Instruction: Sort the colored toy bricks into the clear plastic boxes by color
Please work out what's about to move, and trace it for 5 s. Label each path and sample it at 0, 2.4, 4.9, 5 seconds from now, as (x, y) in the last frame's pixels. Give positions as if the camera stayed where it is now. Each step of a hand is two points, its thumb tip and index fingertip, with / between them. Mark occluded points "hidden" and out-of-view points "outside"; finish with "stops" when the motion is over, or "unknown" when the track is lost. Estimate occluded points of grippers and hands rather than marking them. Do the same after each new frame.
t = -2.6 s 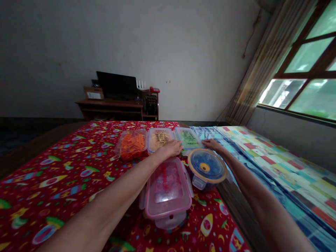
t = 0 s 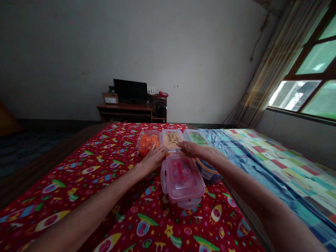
left hand: (163, 160)/(169, 152) (139, 141)/(142, 133) (183, 144)/(188, 140) (177, 148)/(184, 143)
right hand: (185, 152)/(179, 150) (195, 138)/(198, 137) unknown

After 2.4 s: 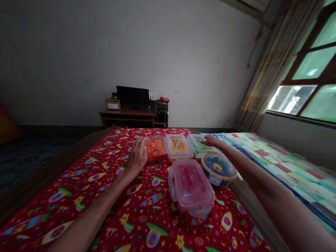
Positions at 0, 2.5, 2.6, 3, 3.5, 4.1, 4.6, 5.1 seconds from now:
round yellow-rimmed lid: (219, 165) (219, 165) (219, 165) (221, 166) (223, 168) (219, 166) (227, 173) (227, 173)
clear box of red bricks: (191, 196) (191, 196) (191, 196) (193, 197) (193, 195) (194, 199) (193, 201) (193, 204)
round tub of blue bricks: (218, 176) (218, 176) (218, 176) (219, 177) (222, 178) (221, 180) (229, 189) (229, 189)
left hand: (146, 147)/(148, 138) (188, 148)/(193, 144) (184, 153)/(190, 148) (177, 179)/(183, 172) (180, 181)/(183, 171) (169, 190)/(177, 178) (147, 199)/(155, 191) (149, 203)/(157, 196)

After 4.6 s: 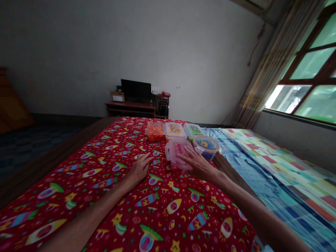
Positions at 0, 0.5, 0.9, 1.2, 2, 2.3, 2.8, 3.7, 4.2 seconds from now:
left hand: (148, 163)/(154, 159) (149, 165)/(155, 163) (149, 166)/(155, 163) (149, 166)/(155, 163) (148, 168)/(156, 163) (148, 167)/(156, 163) (144, 166)/(148, 160) (138, 166)/(144, 160) (138, 166)/(144, 160)
right hand: (185, 167)/(179, 154) (187, 168)/(181, 155) (162, 172)/(155, 162) (172, 134)/(170, 131) (175, 135)/(173, 137) (175, 132)/(172, 135) (149, 176)/(147, 177) stops

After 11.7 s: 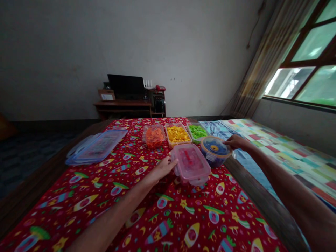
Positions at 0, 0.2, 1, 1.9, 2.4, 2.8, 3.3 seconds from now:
pink rectangular lid: (191, 162) (190, 160) (189, 158) (147, 158) (92, 134) (98, 142) (100, 144)
round yellow-rimmed lid: (216, 146) (216, 146) (218, 137) (144, 150) (90, 130) (97, 139) (98, 141)
left hand: (180, 160)/(177, 164) (181, 158)/(176, 161) (180, 154)/(176, 154) (135, 151)/(134, 147) (97, 140)/(102, 132) (110, 143)/(114, 137) (116, 150)/(109, 140)
right hand: (218, 143)/(231, 147) (220, 143)/(230, 147) (226, 127)/(231, 132) (161, 142)/(166, 150) (156, 144)/(155, 142) (160, 142)/(158, 143) (158, 139)/(156, 140)

